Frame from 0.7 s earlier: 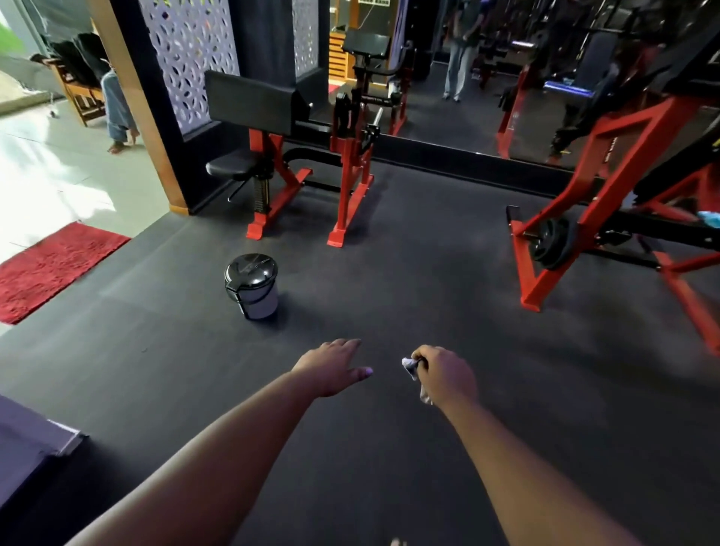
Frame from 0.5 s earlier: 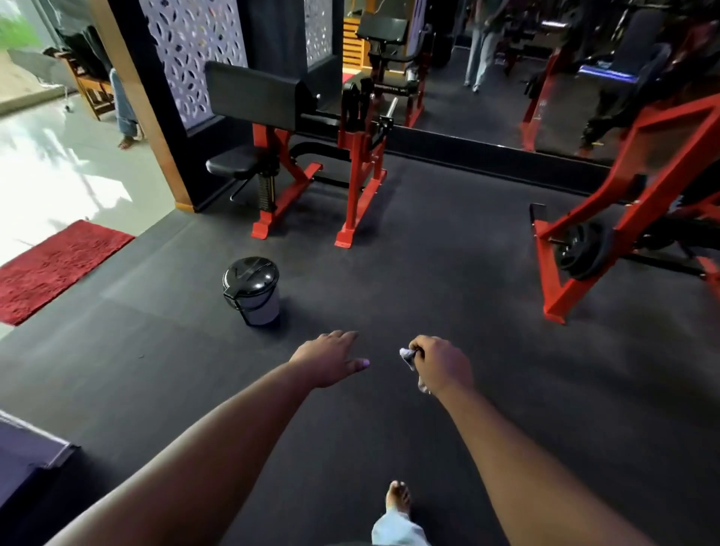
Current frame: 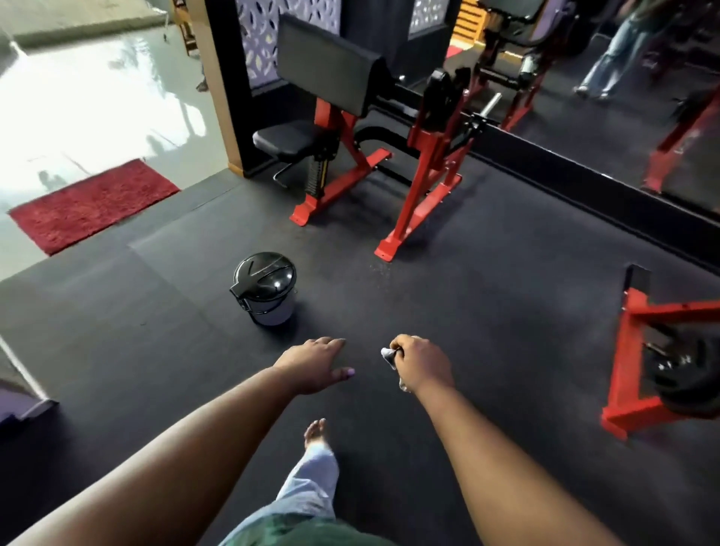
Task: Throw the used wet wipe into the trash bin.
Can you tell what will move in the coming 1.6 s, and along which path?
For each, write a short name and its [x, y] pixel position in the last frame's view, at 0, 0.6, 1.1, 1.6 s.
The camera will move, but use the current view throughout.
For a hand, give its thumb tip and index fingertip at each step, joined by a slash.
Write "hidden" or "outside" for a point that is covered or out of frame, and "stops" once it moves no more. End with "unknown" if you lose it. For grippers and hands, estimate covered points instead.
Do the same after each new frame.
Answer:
crumpled white wet wipe: [393, 360] [352, 223] [316, 190] [286, 192]
left hand: [356, 371]/[342, 339] [327, 235]/[309, 230] [308, 205]/[288, 206] [278, 208]/[261, 218]
right hand: [397, 349]/[395, 351] [353, 212]/[350, 216] [314, 184]/[312, 188] [281, 186]/[281, 190]

